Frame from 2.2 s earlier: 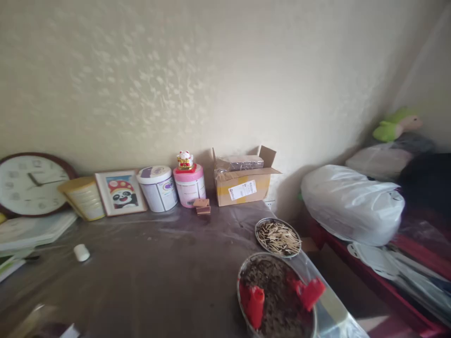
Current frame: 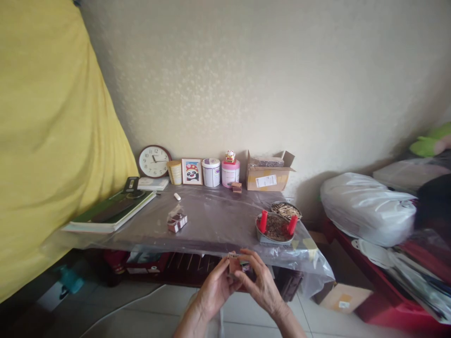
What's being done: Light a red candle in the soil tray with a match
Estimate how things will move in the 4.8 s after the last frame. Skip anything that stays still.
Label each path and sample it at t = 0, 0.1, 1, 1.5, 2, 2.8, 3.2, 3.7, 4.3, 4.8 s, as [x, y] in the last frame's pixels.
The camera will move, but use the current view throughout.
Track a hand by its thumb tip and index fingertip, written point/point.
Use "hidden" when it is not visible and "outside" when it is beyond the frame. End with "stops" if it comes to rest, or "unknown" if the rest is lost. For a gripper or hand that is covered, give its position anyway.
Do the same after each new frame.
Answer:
small brown matchbox: [235, 266] [233, 270] [233, 284] [234, 286] [232, 284] [229, 278] [231, 280] [230, 278] [226, 275] [225, 271]
left hand: [229, 259]/[235, 255] [229, 260]/[236, 259] [235, 272]/[243, 277] [236, 274]/[245, 275] [233, 272]/[242, 265] [228, 265]/[236, 258] [230, 268]/[238, 261] [228, 266]/[236, 259] [225, 262]/[231, 257] [224, 260]/[227, 255]
right hand: [240, 270]/[238, 261] [244, 264]/[240, 263] [247, 283]/[245, 288] [248, 285]/[245, 287] [247, 276]/[245, 280] [246, 272]/[241, 274] [243, 271]/[242, 273] [244, 265]/[245, 270] [238, 270]/[238, 266] [226, 285]/[231, 261]

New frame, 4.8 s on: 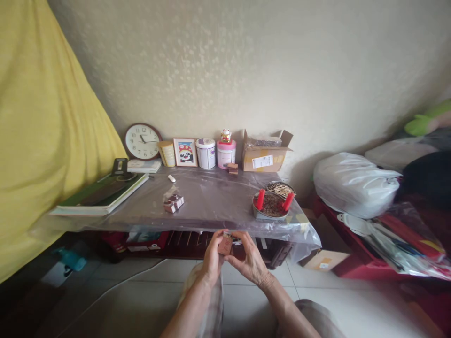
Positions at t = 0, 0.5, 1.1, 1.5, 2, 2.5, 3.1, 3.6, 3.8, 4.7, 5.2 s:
small brown matchbox: [225, 245] [231, 241] [237, 241] [237, 241] [237, 240] [237, 239] [238, 230] [232, 229] [225, 235] [228, 236] [228, 236]
wooden match: hidden hidden hidden [248, 234] [246, 235] [242, 236] [257, 221] [275, 209] [286, 202] [274, 190] [270, 191]
left hand: [224, 236]/[226, 232] [225, 234]/[230, 233] [232, 240]/[234, 234] [234, 240]/[235, 236] [233, 241]/[236, 235] [233, 240]/[234, 237] [237, 224]/[239, 222] [227, 229]/[229, 228] [222, 234]/[224, 233] stops
right hand: [226, 257]/[230, 236] [234, 247]/[235, 237] [244, 238]/[243, 232] [256, 230]/[253, 226] [254, 231]/[252, 229] [245, 238]/[244, 236] [261, 227]/[256, 223] [281, 214]/[277, 212] [291, 206]/[287, 205] [280, 192]/[279, 193] [276, 193]/[275, 194]

